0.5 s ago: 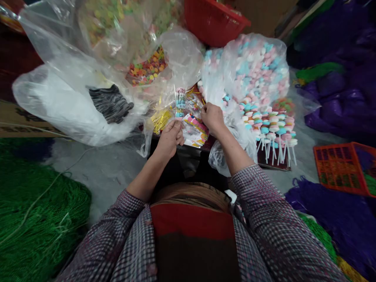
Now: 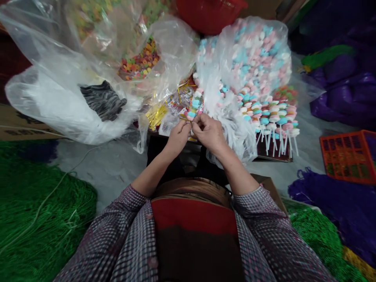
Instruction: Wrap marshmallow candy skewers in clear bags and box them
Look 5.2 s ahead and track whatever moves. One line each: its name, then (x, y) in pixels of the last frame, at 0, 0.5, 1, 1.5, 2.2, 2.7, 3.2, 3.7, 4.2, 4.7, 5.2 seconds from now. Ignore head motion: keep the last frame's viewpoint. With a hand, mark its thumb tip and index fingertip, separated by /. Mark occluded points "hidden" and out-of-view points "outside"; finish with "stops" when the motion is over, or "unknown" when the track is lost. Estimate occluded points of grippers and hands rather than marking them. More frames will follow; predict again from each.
marshmallow skewer in clear printed bag: (195, 105) (204, 106) (221, 126) (208, 104) (222, 136) (200, 117) (211, 112) (233, 176) (266, 202) hidden hidden
gold twist tie: (192, 121) (195, 123) (204, 139) (199, 122) (200, 125) (201, 128) (209, 118) (229, 157) hidden hidden hidden
empty clear printed candy bag: hidden hidden hidden hidden hidden hidden hidden hidden (187, 102) (186, 103) (215, 131)
left hand: (191, 120)/(189, 129) (192, 119)/(192, 131) (201, 136)/(197, 146) (195, 116)/(195, 128) (210, 119)/(216, 135) (198, 126)/(195, 135) (212, 128)/(207, 135) (227, 168)/(236, 171) (187, 110)/(182, 109) (180, 103)/(179, 106) (215, 133)/(209, 134)
right hand: (193, 123)/(193, 127) (196, 124)/(199, 130) (201, 140)/(201, 133) (200, 123)/(199, 127) (209, 121)/(211, 123) (206, 127)/(201, 133) (206, 134)/(206, 141) (240, 161)/(237, 162) (263, 193)/(267, 203) (265, 170)/(261, 167) (217, 123)/(210, 126)

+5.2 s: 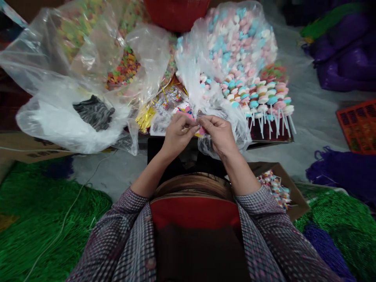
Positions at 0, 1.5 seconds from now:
empty clear printed candy bag: (197, 123) (205, 129)
left hand: (199, 125)/(195, 127) (200, 123)/(193, 137)
right hand: (197, 115)/(194, 119) (218, 116)/(219, 136)

